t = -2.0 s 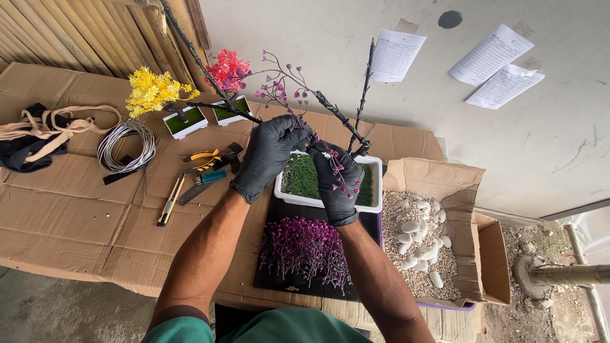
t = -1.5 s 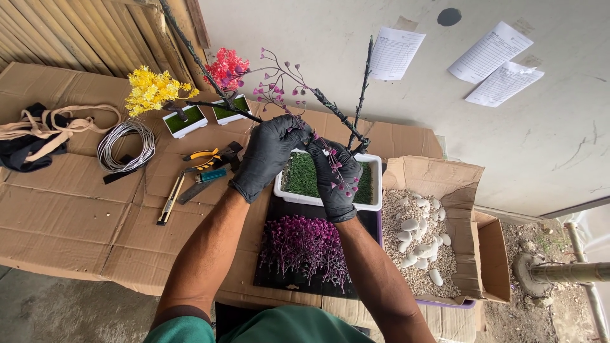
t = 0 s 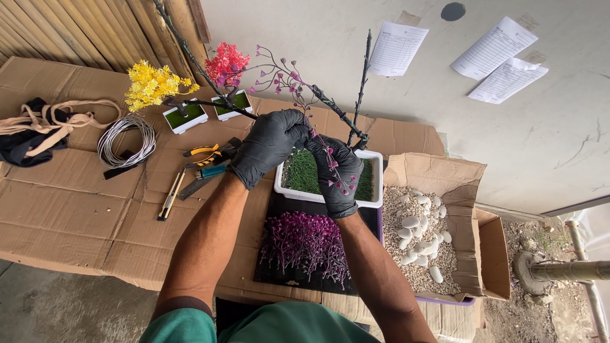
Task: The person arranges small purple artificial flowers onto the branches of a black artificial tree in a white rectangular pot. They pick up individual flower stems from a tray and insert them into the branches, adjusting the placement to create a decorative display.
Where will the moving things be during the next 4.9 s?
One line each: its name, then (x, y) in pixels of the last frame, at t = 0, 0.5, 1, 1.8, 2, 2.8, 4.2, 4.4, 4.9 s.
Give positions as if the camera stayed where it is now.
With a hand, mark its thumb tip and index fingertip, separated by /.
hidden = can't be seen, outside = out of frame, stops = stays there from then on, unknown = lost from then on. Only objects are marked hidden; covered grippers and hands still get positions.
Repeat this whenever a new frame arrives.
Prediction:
purple artificial flower sprig: (295, 91) (290, 95) (286, 102) stops
left hand: (310, 122)/(306, 131) (312, 128)/(308, 135) (302, 133)/(295, 117) (303, 131)/(291, 125) (310, 123)/(299, 115) (304, 130)/(301, 126) (312, 134)/(303, 126) (311, 132)/(303, 123) (309, 130)/(303, 124)

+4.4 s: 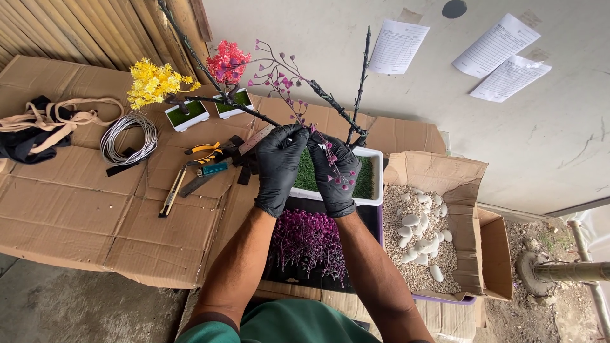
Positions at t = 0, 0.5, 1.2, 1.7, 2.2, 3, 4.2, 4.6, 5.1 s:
purple artificial flower sprig: hidden hidden hidden hidden hidden hidden (319, 238) (311, 205) (283, 170)
left hand: (311, 129)/(302, 121) (308, 127)/(302, 121) (307, 127)/(301, 121) (310, 133)/(301, 125) (304, 144)/(297, 133) (280, 249)/(275, 239) (328, 266)/(328, 246) (328, 226)/(327, 222) (315, 192)/(315, 185)
right hand: (308, 143)/(317, 134) (309, 144)/(318, 135) (306, 144)/(315, 134) (304, 143)/(315, 134) (312, 153)/(324, 144) (322, 262)/(324, 256) (333, 261)/(338, 252) (325, 242)/(332, 232) (328, 216)/(334, 214)

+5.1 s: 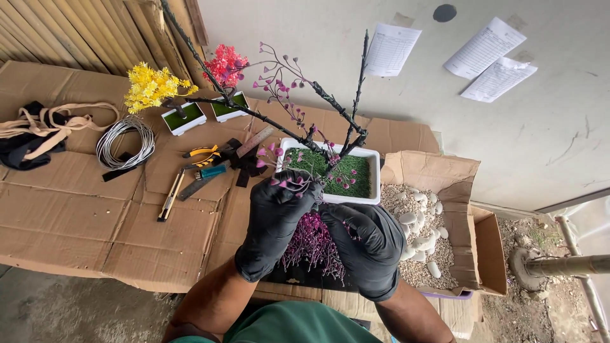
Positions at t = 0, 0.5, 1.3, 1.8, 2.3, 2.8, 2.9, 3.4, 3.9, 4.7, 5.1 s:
purple artificial flower sprig: (283, 170) (282, 153) (245, 141) (245, 119) (243, 143) (287, 135) (300, 126) (304, 111) (283, 95) (275, 85) (272, 81)
left hand: (314, 190)/(314, 183) (329, 190)/(323, 178) (270, 149)/(285, 149) (271, 124)/(269, 114) (283, 161)/(294, 169) (293, 159)/(288, 152) (278, 155)/(277, 152) (282, 126)/(283, 112) (296, 117)/(299, 114) (294, 114)/(295, 103) (290, 96)/(312, 96)
right hand: (327, 212)/(334, 210) (346, 161)/(351, 161) (304, 157)/(310, 150) (338, 132)/(343, 129) (307, 167)/(304, 160) (348, 161)/(353, 154) (369, 160)/(374, 156) (343, 136)/(347, 136) (313, 105)/(311, 105) (319, 106)/(319, 102) (314, 105)/(317, 99)

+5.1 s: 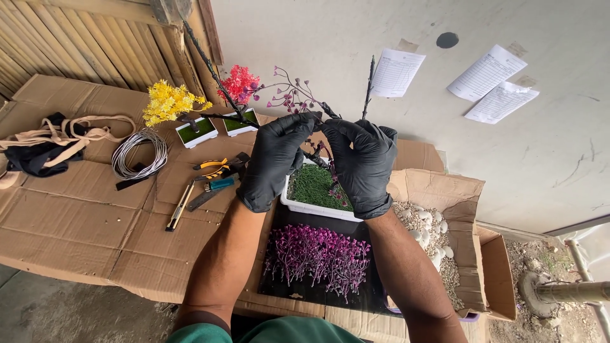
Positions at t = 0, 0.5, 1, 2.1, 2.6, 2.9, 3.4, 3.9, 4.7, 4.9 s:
purple artificial flower sprig: (286, 101) (269, 100) (271, 110) (270, 112) (270, 113) (270, 112) (269, 111) (272, 106) (271, 107) (275, 112)
left hand: (302, 116)/(323, 116) (303, 121)/(306, 111) (301, 118)/(297, 111) (316, 128)/(307, 113) (316, 139)/(316, 122) (323, 136)/(321, 120) (329, 134)/(325, 119) (336, 137)/(330, 122) (339, 136)/(331, 124) (335, 131)/(326, 121)
right hand: (325, 124)/(328, 119) (325, 125)/(326, 121) (340, 121)/(343, 114) (341, 118)/(344, 116) (341, 121)/(343, 117) (344, 120)/(346, 115) (345, 121)/(348, 111) (346, 120)/(350, 110) (348, 116)/(354, 107) (342, 122)/(346, 115)

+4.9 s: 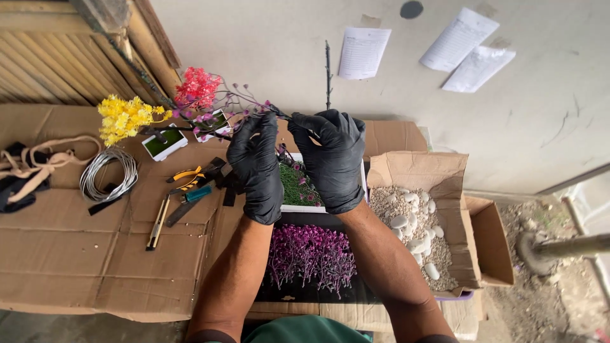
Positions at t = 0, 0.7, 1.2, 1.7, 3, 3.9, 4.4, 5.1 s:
purple artificial flower sprig: (219, 121) (177, 125) (177, 121) (191, 123) (216, 133) (229, 147) (235, 69) (235, 69)
left hand: (293, 131)/(283, 120) (277, 124)/(272, 112) (283, 117)/(269, 111) (277, 121)/(271, 119) (289, 129)/(279, 100) (267, 145)/(261, 128) (255, 193)/(227, 166) (236, 238)/(225, 216)
right hand: (293, 123)/(296, 115) (289, 122)/(287, 123) (289, 119)/(289, 115) (289, 121)/(291, 114) (286, 120)/(283, 113) (352, 130)/(372, 97) (313, 157)/(353, 86) (325, 123)/(358, 95)

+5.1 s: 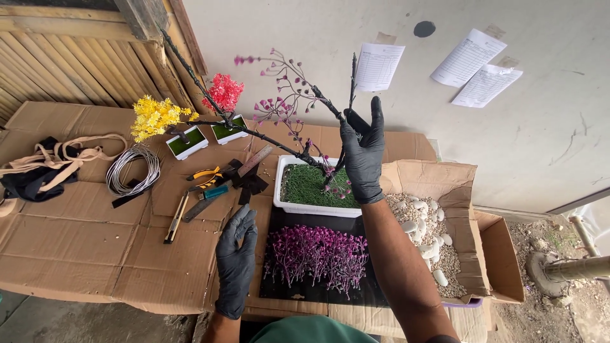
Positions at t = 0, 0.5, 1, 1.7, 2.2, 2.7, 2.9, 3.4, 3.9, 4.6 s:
purple artificial flower sprig: (288, 120) (288, 120) (288, 120) (298, 115) (281, 138) (283, 135) (284, 135) (289, 120) stops
left hand: (255, 229)/(245, 208) (267, 234)/(260, 214) (277, 223)/(275, 204) (309, 132)/(310, 123) (281, 144)/(277, 135) (285, 146)/(282, 135) (291, 152)/(283, 138) (333, 191)/(328, 169) (347, 139)/(348, 122) (351, 112)/(353, 99)

